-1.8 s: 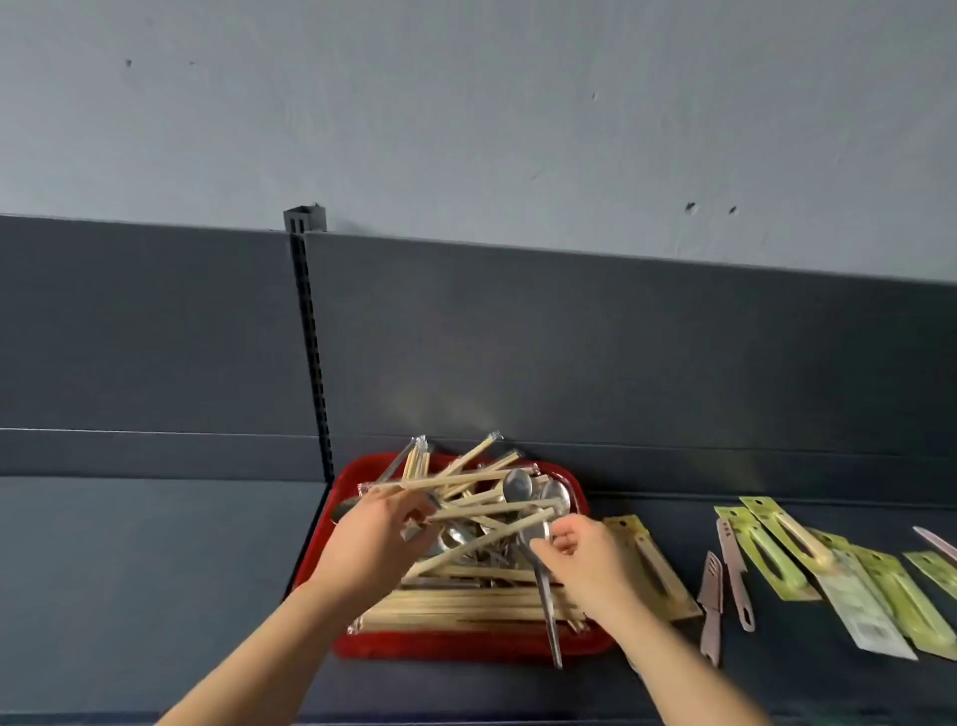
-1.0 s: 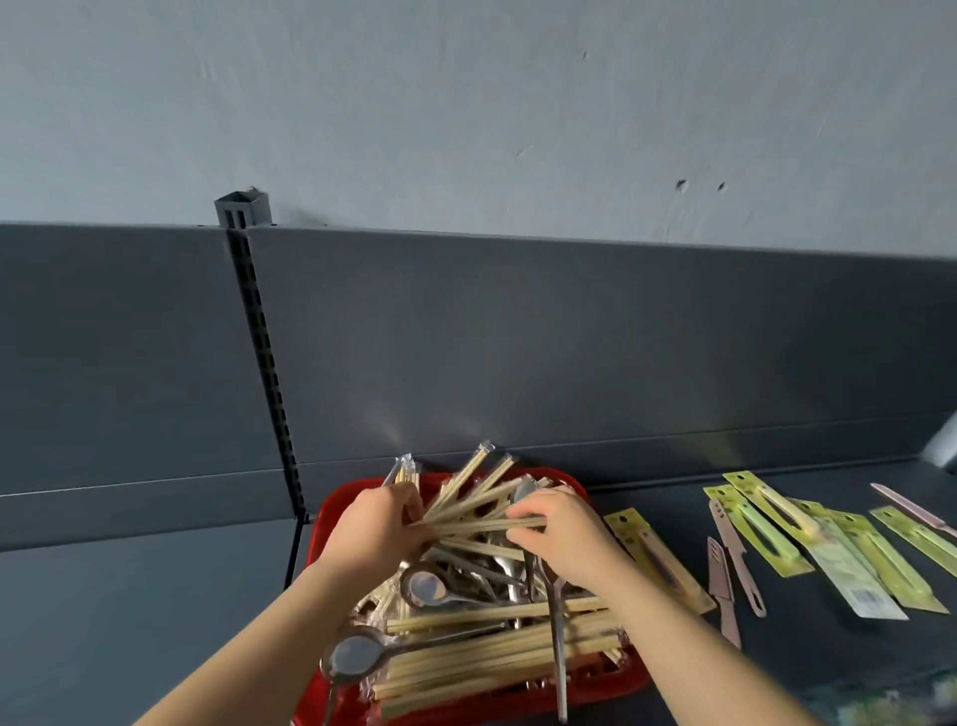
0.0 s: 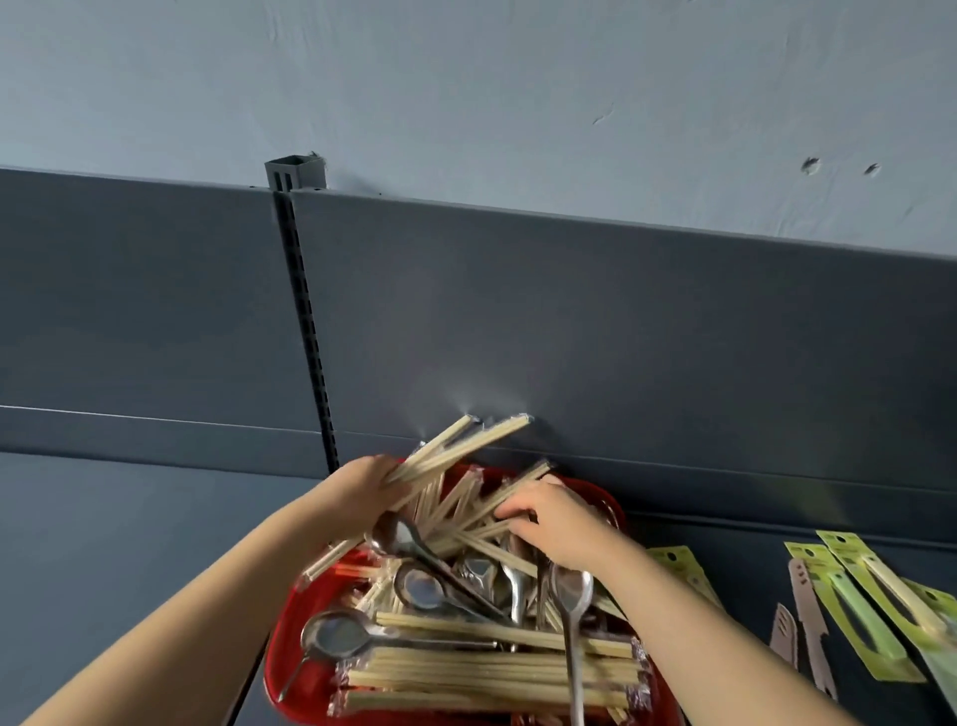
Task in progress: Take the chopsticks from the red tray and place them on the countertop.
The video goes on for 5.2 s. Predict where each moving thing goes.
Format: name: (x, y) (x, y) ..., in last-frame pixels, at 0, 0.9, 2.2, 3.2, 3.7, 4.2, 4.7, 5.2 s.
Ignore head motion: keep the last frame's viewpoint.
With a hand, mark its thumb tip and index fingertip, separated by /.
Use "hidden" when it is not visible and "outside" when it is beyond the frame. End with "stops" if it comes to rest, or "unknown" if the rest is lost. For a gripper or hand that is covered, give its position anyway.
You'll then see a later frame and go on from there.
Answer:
bunch of wrapped chopsticks: (419, 472) (361, 402) outside outside outside outside stops
bunch of wrapped chopsticks: (496, 504) (444, 469) (31, 499) outside outside outside stops
left hand: (410, 483)/(401, 493) (352, 430)/(353, 445) outside outside outside outside outside (336, 599)/(357, 544)
right hand: (503, 518)/(489, 509) (477, 478)/(472, 469) (16, 509)/(15, 530) outside outside outside outside/(49, 686) outside/(514, 717)

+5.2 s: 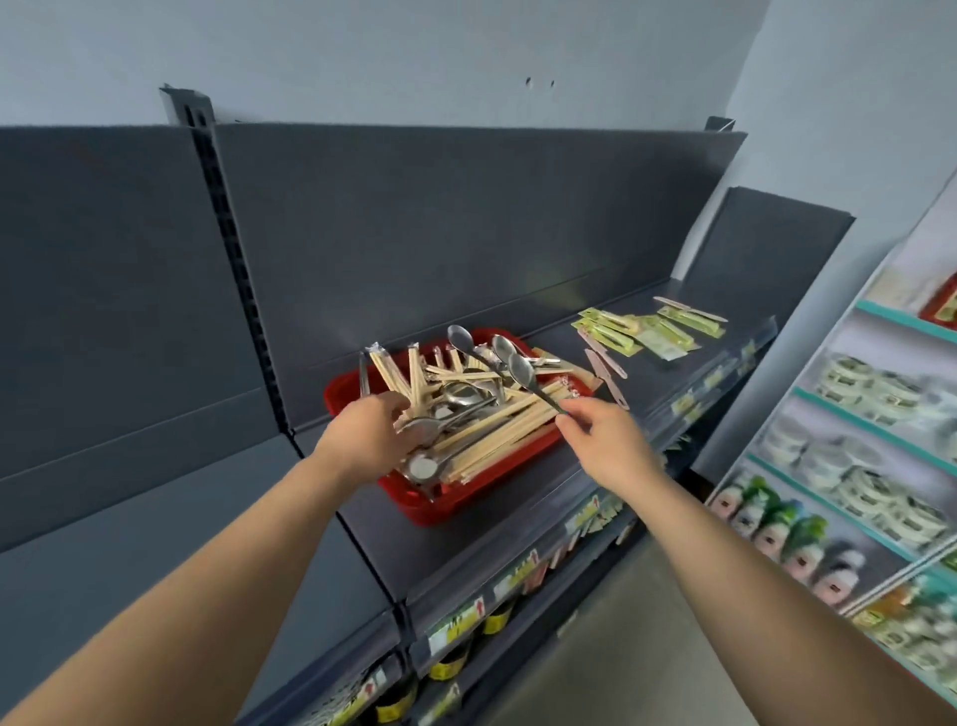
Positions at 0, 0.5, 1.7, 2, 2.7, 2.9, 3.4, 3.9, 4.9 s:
bunch of metal spoons: (423, 430) (417, 405) (399, 394) (377, 394) (335, 387) (301, 380) (104, 547) (60, 642) (43, 630)
bunch of metal spoons: (526, 379) (518, 354) (491, 361) (488, 369) (451, 337) (430, 306) (234, 435) (135, 568) (155, 567)
left hand: (434, 423)/(405, 405) (427, 420)/(419, 408) (425, 400)/(409, 401) (380, 381)/(371, 388) (331, 375)/(330, 380) (290, 366)/(289, 381) (77, 522)/(55, 549) (25, 617)/outside (332, 412)/(321, 413)
right hand: (559, 416)/(557, 405) (547, 383)/(540, 370) (507, 369)/(507, 368) (492, 385)/(494, 374) (453, 347)/(454, 356) (431, 317)/(433, 339) (237, 449)/(257, 468) (153, 582)/(167, 589) (428, 399)/(423, 384)

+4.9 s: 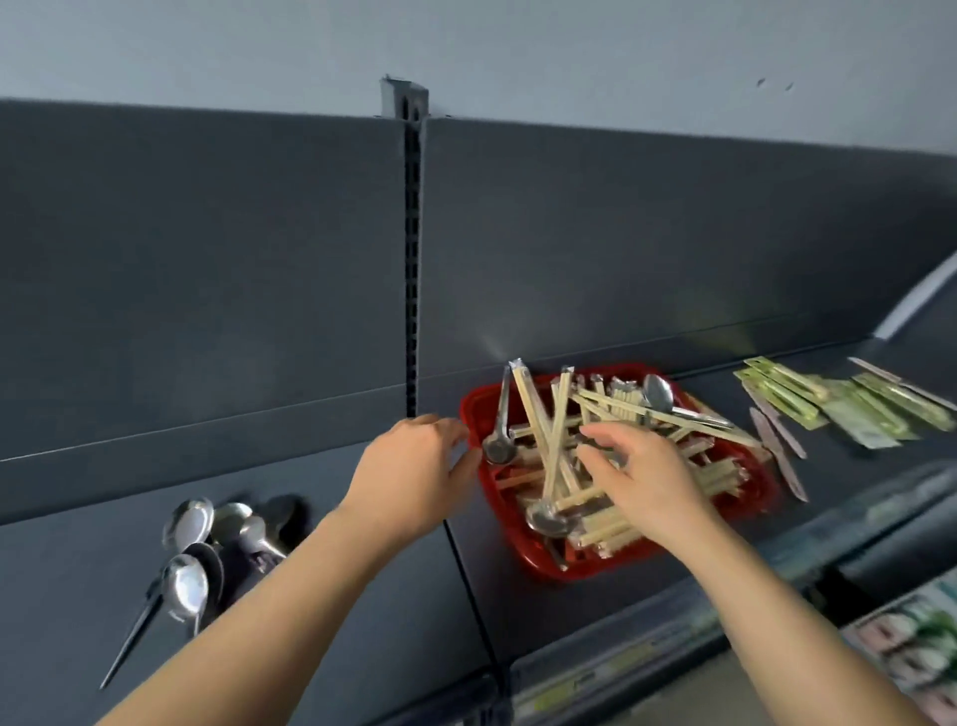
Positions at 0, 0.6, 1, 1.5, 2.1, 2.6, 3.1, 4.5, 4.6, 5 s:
bunch of wrapped chopsticks: (546, 431) (539, 417) (542, 416) (578, 320) (550, 401) (532, 393) (328, 501) outside outside outside
bunch of wrapped chopsticks: (650, 419) (626, 431) (654, 449) (657, 359) (672, 419) (670, 394) (484, 393) outside outside outside
left hand: (477, 441)/(463, 436) (548, 411)/(546, 403) (556, 405)/(550, 412) (581, 295)/(585, 310) (554, 431)/(540, 427) (549, 405)/(534, 422) (354, 464)/(345, 477) outside outside outside
right hand: (580, 449)/(574, 427) (649, 424)/(649, 422) (649, 452)/(628, 405) (658, 359)/(645, 351) (681, 470)/(671, 444) (661, 419)/(661, 420) (468, 425)/(469, 427) outside outside outside

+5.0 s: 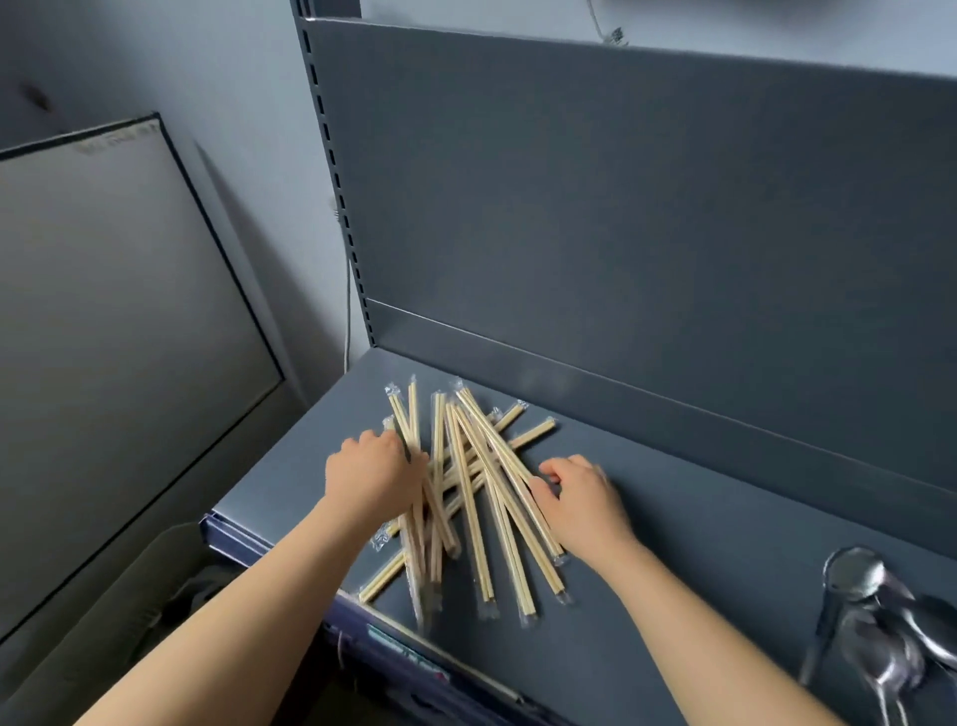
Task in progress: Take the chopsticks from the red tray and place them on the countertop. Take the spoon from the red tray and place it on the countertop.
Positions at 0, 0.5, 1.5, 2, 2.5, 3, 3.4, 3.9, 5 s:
bunch of wrapped chopsticks: (414, 486) (408, 459) stops
left hand: (416, 442)/(391, 460) (710, 621)/(693, 613) outside outside outside outside outside outside (947, 639)/(898, 620)
right hand: (536, 474)/(541, 469) outside outside outside outside outside outside outside outside

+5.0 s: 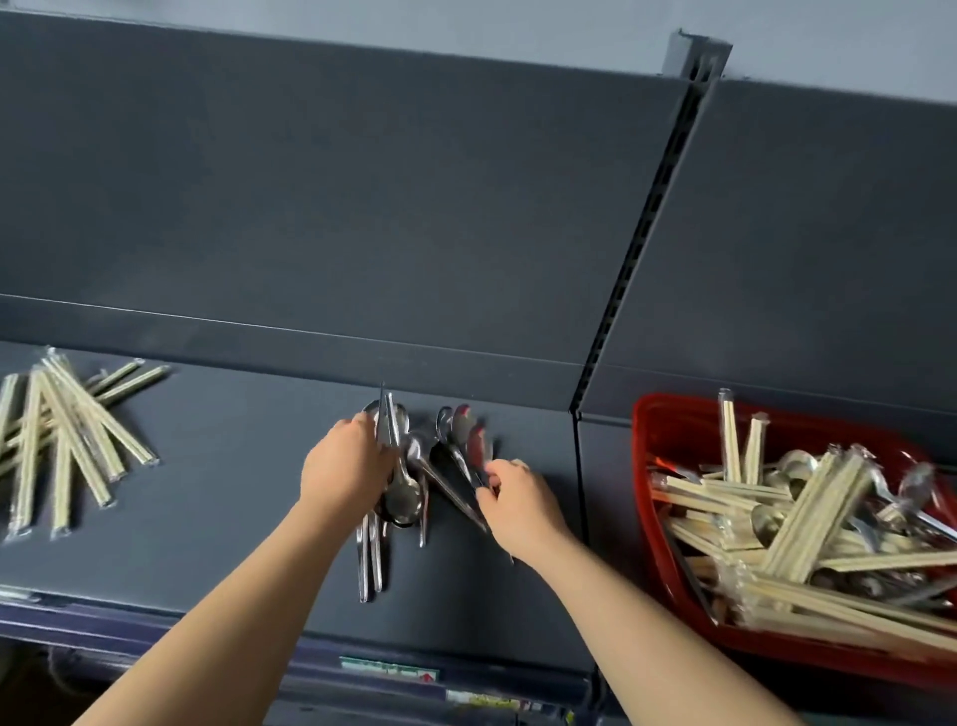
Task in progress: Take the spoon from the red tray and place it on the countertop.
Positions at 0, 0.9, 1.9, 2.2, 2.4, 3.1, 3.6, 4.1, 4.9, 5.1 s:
bunch of wrapped chopsticks: (837, 606) (805, 588) (808, 487) (759, 450) (746, 458) (772, 467) (699, 411) (49, 540) outside outside
bunch of wrapped chopsticks: hidden (919, 621) outside (944, 491) outside (846, 449) (819, 384) (265, 458) (21, 404) (40, 382)
left hand: (393, 441)/(369, 439) (785, 575)/(770, 564) (763, 496)/(751, 497) (715, 467)/(702, 458) (703, 478)/(690, 468) (741, 469)/(735, 477) (642, 431)/(646, 419) (74, 587)/(67, 588) outside outside
right hand: (482, 486)/(483, 471) (891, 630)/(869, 603) (897, 555)/(900, 525) (889, 525)/(886, 516) (900, 505)/(904, 501) (795, 480)/(809, 477) (759, 415)/(775, 433) (294, 490)/(327, 497) (67, 440)/(84, 434) (75, 416)/(91, 417)

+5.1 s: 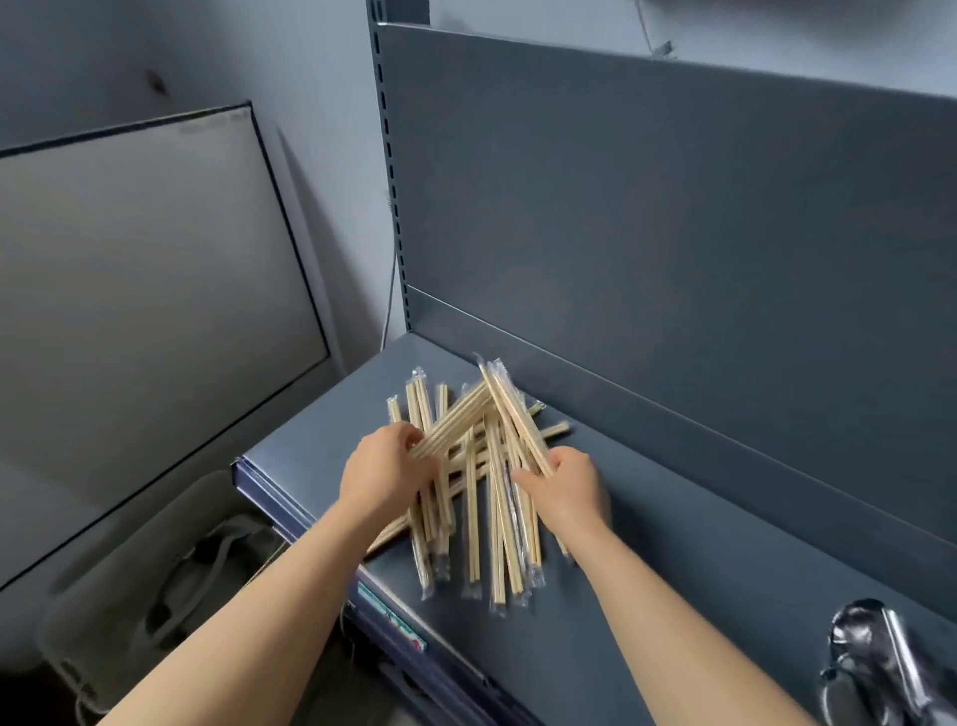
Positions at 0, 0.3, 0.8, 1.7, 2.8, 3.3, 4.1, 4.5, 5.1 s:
bunch of wrapped chopsticks: (441, 431) (443, 435) (413, 442) stops
bunch of wrapped chopsticks: (528, 442) (516, 443) (528, 467) stops
left hand: (436, 453)/(424, 446) (439, 433)/(416, 447) (537, 515)/(533, 496) unknown
right hand: (517, 468)/(532, 477) (522, 462)/(531, 469) (616, 576)/(648, 557) unknown

